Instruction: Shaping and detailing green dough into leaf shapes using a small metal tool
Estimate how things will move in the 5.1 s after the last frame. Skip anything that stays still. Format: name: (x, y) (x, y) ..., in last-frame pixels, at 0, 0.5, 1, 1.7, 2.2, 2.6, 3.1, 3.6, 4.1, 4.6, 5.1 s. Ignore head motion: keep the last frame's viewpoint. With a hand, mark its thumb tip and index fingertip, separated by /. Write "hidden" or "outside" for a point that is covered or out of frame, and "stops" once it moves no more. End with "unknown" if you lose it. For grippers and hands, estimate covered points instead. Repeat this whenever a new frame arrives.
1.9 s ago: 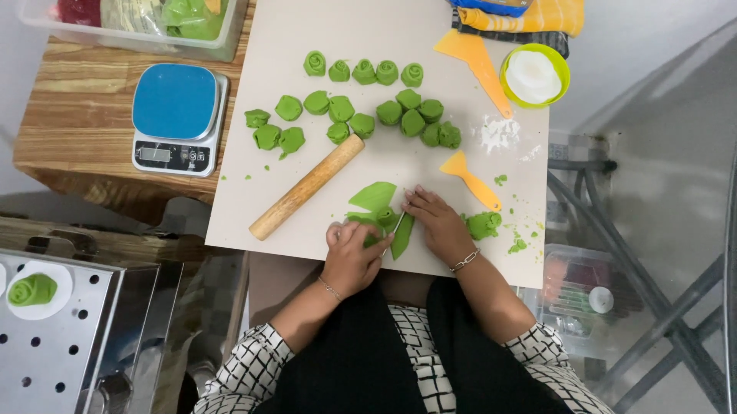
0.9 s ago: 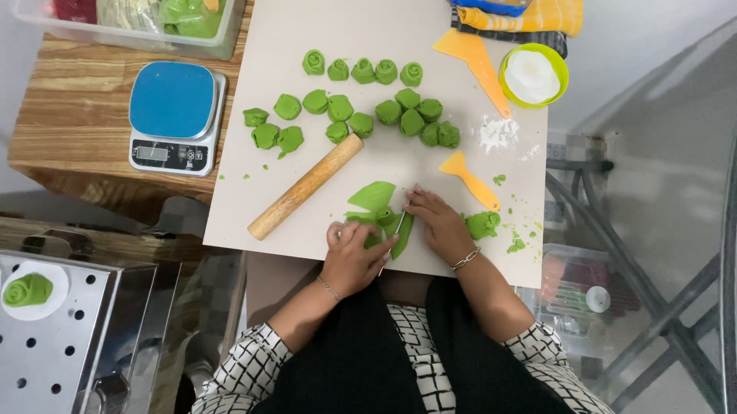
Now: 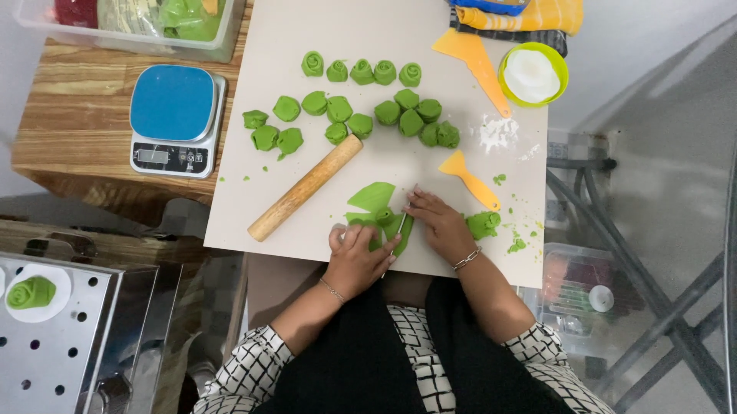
thin metal rod: (400, 229) (401, 229) (401, 229) (405, 227) (406, 226) (404, 231) (409, 226) (411, 225) (413, 226) (415, 227) (410, 231)
left hand: (393, 257)/(397, 240) (394, 259)/(401, 237) (395, 257)/(398, 240) (397, 258)/(400, 243) (397, 259)/(402, 244) (394, 256)/(400, 238) (398, 257)/(403, 241) (400, 258)/(407, 238) (402, 259)/(411, 239) (405, 260)/(413, 241) (397, 257)/(405, 234)
right hand: (427, 213)/(404, 210) (427, 213)/(405, 210) (428, 213)/(406, 210) (430, 211)/(411, 212) (431, 209)/(414, 212) (434, 210)/(410, 209) (431, 215)/(412, 212) (439, 217)/(416, 213) (442, 219)/(420, 215) (444, 220)/(422, 216) (436, 218)/(418, 214)

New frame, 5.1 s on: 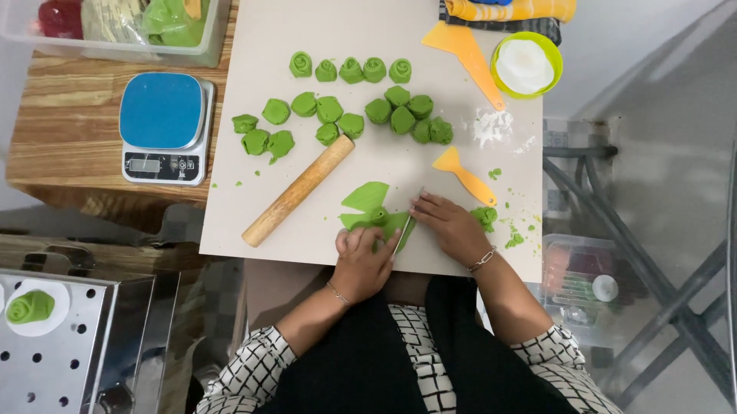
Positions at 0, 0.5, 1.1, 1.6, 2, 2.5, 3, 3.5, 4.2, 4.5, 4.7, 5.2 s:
thin metal rod: (404, 230) (400, 230) (397, 227) (389, 221) (391, 220) (394, 218) (394, 219) (395, 220) stops
left hand: (392, 257)/(400, 234) (395, 258)/(398, 236) (372, 253)/(375, 244) (368, 247)/(374, 239) (373, 246)/(380, 239) (378, 249)/(387, 239) (377, 247)/(385, 233) (383, 249)/(391, 238) (383, 248)/(393, 232) stops
right hand: (430, 217)/(411, 213) (421, 215)/(398, 210) (423, 203)/(418, 206) (406, 194)/(398, 197) (410, 199)/(400, 200) (413, 205)/(401, 201) (404, 204)/(404, 201) (399, 205)/(406, 200) (401, 209)/(402, 200) stops

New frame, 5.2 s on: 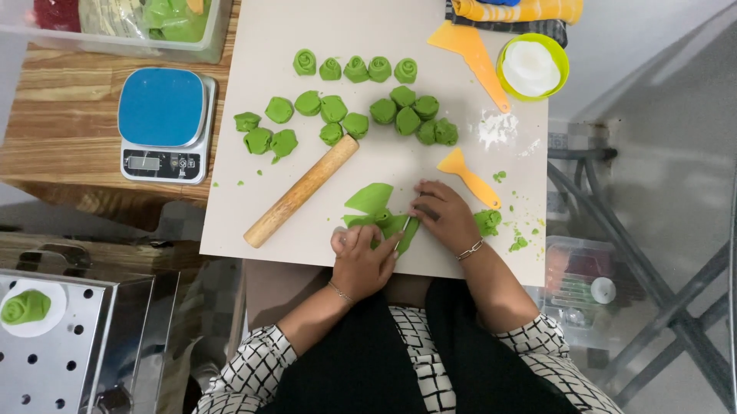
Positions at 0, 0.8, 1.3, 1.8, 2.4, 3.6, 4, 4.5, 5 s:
thin metal rod: (405, 224) (412, 217) (411, 220) (414, 218) (415, 218) stops
left hand: (394, 252)/(398, 238) (394, 255)/(406, 239) (396, 253)/(403, 237) (396, 255)/(406, 238) stops
right hand: (412, 211)/(413, 203) (416, 208)/(418, 205) (416, 202)/(422, 190) (417, 205)/(425, 190) (417, 206)/(426, 190) (424, 210)/(430, 195) stops

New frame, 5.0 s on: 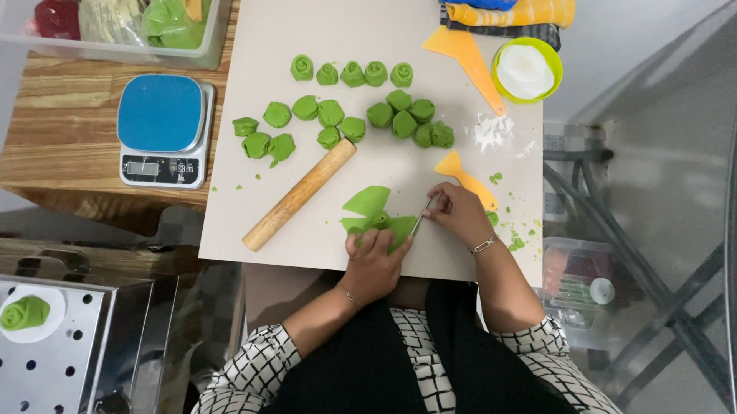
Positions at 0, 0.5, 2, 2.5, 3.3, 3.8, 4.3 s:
thin metal rod: (419, 220) (420, 221) (421, 234) (420, 232) (423, 240) (417, 236) (415, 236)
left hand: (397, 255)/(410, 242) (398, 254)/(412, 241) (404, 274)/(411, 256) (402, 278)/(408, 258) stops
right hand: (427, 215)/(430, 199) (426, 210)/(430, 199) (427, 219)/(430, 214) (437, 209)/(433, 210) (438, 215)/(438, 216) (435, 210)/(428, 210) (431, 207)/(428, 209)

